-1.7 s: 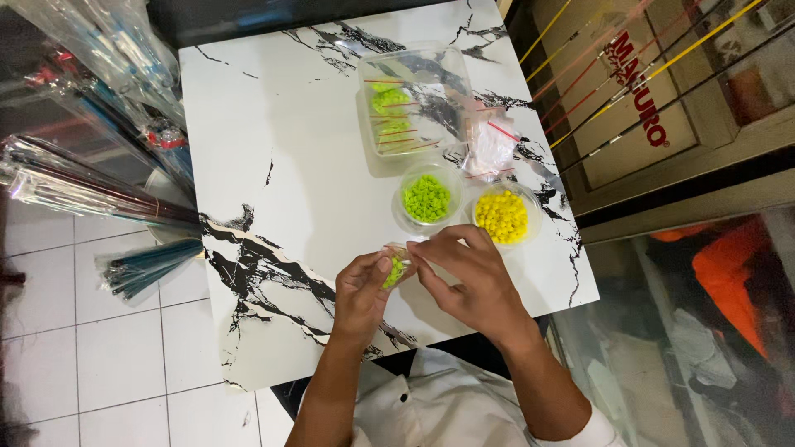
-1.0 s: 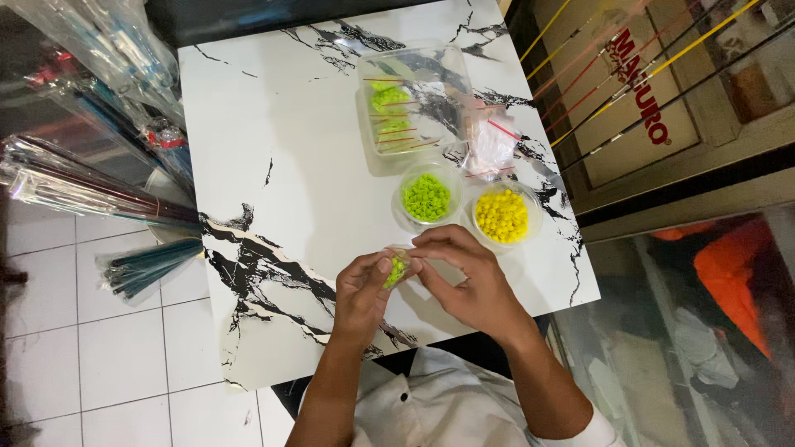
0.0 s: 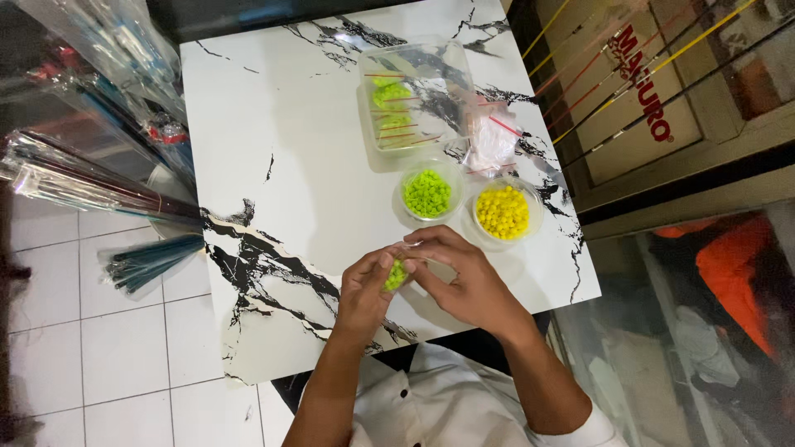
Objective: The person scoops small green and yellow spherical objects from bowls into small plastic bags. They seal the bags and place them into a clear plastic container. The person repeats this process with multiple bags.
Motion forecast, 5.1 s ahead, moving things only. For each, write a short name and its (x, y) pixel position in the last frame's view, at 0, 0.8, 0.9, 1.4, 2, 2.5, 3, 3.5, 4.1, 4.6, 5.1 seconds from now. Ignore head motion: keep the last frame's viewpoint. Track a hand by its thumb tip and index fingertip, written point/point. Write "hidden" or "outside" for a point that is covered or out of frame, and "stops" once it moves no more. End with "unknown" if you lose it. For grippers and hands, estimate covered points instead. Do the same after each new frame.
small zip bag of green beads: (396, 272) (401, 266) (399, 261) (406, 263) (405, 252) (400, 251) (399, 254) (397, 255) (398, 257) stops
left hand: (385, 258)/(398, 244) (414, 280)/(408, 241) (409, 276)/(409, 252) (393, 256)/(402, 244) (417, 275)/(385, 221) (420, 259)/(397, 229) (415, 257)/(398, 238) (420, 264)/(393, 239) (421, 268)/(394, 239) (424, 276)/(398, 243) (416, 268)/(399, 241)
right hand: (409, 266)/(396, 255) (415, 257)/(408, 254) (420, 256)/(411, 251) (427, 249)/(421, 240) (421, 250)/(416, 244) (421, 246)/(413, 244) (413, 255)/(404, 250) (429, 259)/(408, 248) (417, 268)/(403, 254) (411, 280)/(402, 275) (406, 283)/(400, 274)

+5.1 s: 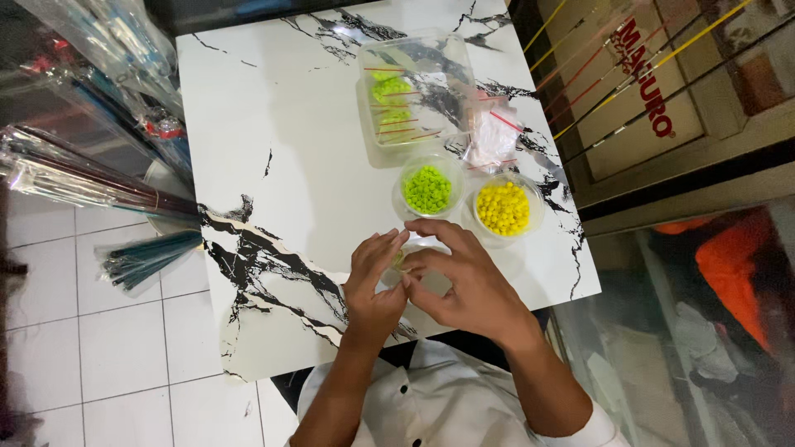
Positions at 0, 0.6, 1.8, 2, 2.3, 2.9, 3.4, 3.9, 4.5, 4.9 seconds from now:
small zip bag of green beads: (400, 260) (407, 261) (411, 254) (408, 255) (407, 261) (411, 268) (397, 258) (405, 282) (411, 266) (407, 265)
left hand: (418, 266)/(401, 239) (398, 253)/(397, 238) (402, 255)/(403, 239) (395, 254)/(398, 237) (397, 250)/(402, 235) (413, 263)/(409, 247) (407, 255)/(405, 241) (411, 258)/(408, 245) (411, 254)/(411, 241) (403, 247)/(412, 242)
right hand: (408, 281)/(402, 271) (425, 254)/(412, 246) (427, 263)/(411, 237) (432, 254)/(419, 227) (412, 256)/(405, 239) (419, 249)/(418, 240) (423, 250)/(420, 232) (417, 258)/(418, 220) (427, 253)/(424, 219) (426, 246)/(419, 243)

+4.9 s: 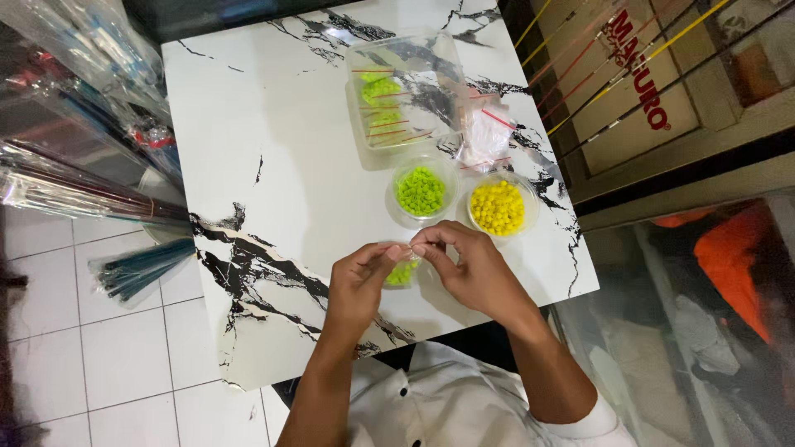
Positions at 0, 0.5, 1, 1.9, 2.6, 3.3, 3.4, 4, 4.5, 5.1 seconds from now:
small zip bag of green beads: (401, 268) (400, 213) (397, 56) (391, 75) stops
empty small zip bag: hidden hidden hidden hidden (495, 136) (462, 209) (449, 223) (399, 269) (388, 263) (388, 271)
left hand: (397, 250)/(406, 245) (378, 201)/(385, 194) (374, 102)/(373, 84) (395, 150)/(382, 117) (452, 146)/(458, 136) (471, 217)/(468, 217) (454, 230)/(451, 231) (397, 269)/(404, 273) (389, 270)/(386, 271) (382, 275)/(388, 278)
right hand: (418, 250)/(412, 247) (430, 203)/(420, 196) (419, 60)/(413, 46) (500, 117)/(500, 86) (514, 136)/(510, 138) (476, 212)/(470, 208) (459, 228)/(457, 224) (405, 277)/(403, 270) (392, 279)/(387, 274) (391, 275)/(389, 268)

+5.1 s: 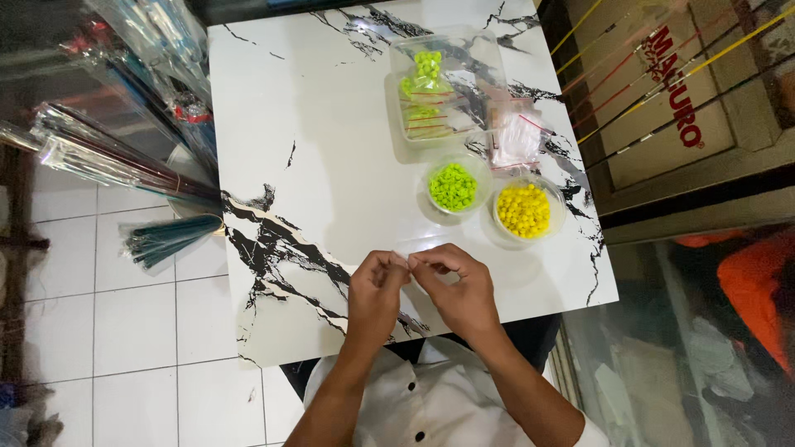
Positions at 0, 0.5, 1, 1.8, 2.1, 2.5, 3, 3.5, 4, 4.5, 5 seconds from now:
empty small zip bag: (407, 258) (406, 252) (406, 249) (410, 252) (417, 249) (418, 249) (422, 254) (410, 261) (412, 253) (394, 242) (385, 234)
left hand: (402, 262)/(407, 265) (403, 251)/(412, 265) (404, 251)/(409, 267) (410, 266)/(410, 230) (412, 259)/(422, 254) (416, 264)/(423, 259) (418, 259)/(432, 246) (421, 263)/(426, 249) (411, 257)/(416, 231) (393, 245)/(395, 225) (404, 226)/(395, 218)
right hand: (411, 262)/(409, 255) (415, 254)/(413, 251) (417, 246)/(414, 241) (419, 265)/(415, 262) (430, 262)/(425, 253) (433, 260)/(423, 257) (442, 251)/(431, 247) (437, 255)/(428, 252) (424, 266)/(421, 266) (451, 240)/(437, 226) (449, 200)/(441, 181)

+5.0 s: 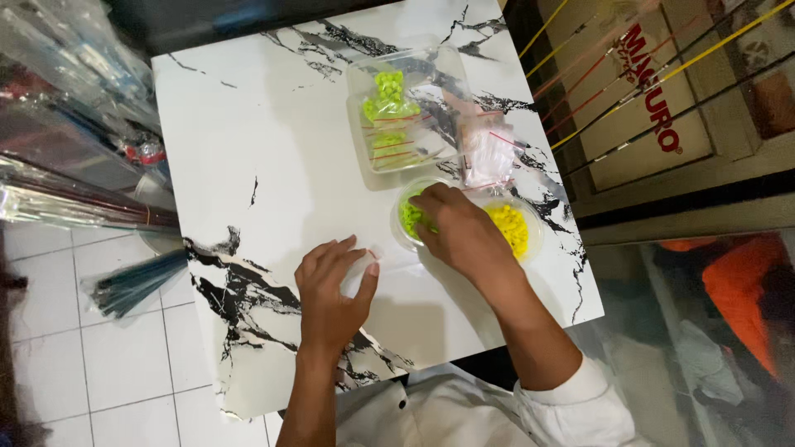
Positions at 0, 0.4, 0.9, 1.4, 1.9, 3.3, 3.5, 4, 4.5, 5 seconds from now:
empty small zip bag: (360, 267) (344, 272) stops
clump of green beads: hidden (414, 216) (421, 213) (425, 220) (436, 205) (431, 203) (404, 225) (393, 248) (386, 276) (381, 294)
left hand: (377, 264)/(367, 253) (334, 229)/(335, 220) (415, 238)/(398, 211) (423, 232)/(422, 208) (420, 229)/(420, 208) (380, 198)/(404, 187) (376, 203)/(411, 197) (379, 220)/(399, 213) (375, 250)/(401, 231) (374, 273)/(392, 253)
right hand: (422, 229)/(413, 208) (422, 222)/(418, 218) (434, 207)/(423, 199) (436, 208)/(428, 196) (461, 189)/(457, 173) (438, 199)/(435, 179) (414, 226)/(402, 209) (430, 246)/(403, 218) (416, 279)/(399, 256) (405, 295)/(386, 283)

